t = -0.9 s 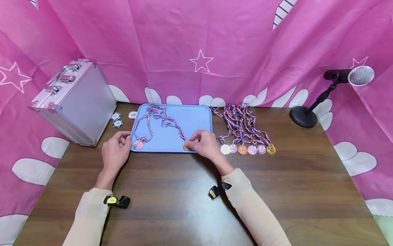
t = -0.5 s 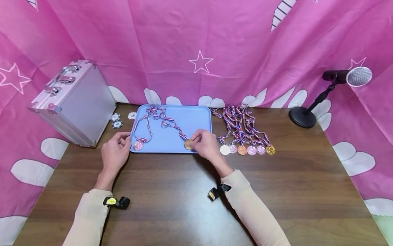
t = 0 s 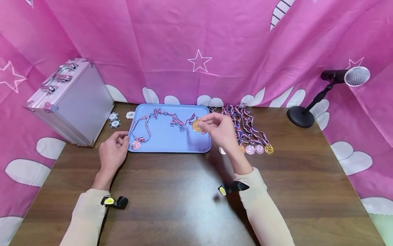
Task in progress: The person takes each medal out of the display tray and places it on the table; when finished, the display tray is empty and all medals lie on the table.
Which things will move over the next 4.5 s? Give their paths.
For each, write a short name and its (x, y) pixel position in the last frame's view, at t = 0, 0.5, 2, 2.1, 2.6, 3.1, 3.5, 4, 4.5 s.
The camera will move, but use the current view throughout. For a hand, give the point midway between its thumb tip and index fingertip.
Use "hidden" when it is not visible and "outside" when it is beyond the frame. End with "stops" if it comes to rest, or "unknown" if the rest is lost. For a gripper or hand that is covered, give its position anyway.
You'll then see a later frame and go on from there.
bronze medal with striped ribbon: (197, 126) (212, 115) (276, 140) (278, 143) (275, 149) stops
right hand: (193, 122) (210, 111) (272, 136) (273, 139) (270, 146) (265, 145) (226, 144) (174, 151) (145, 147)

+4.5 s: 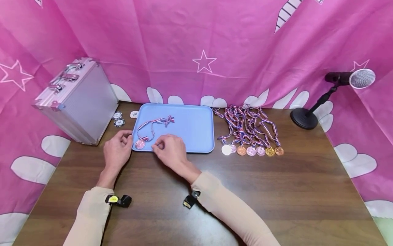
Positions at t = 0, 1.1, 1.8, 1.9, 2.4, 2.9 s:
silver medal with striped ribbon: (140, 144) (174, 145) (187, 147) (187, 146) (198, 132) (269, 103)
right hand: (149, 146) (171, 143) (181, 145) (181, 145) (193, 128) (265, 97)

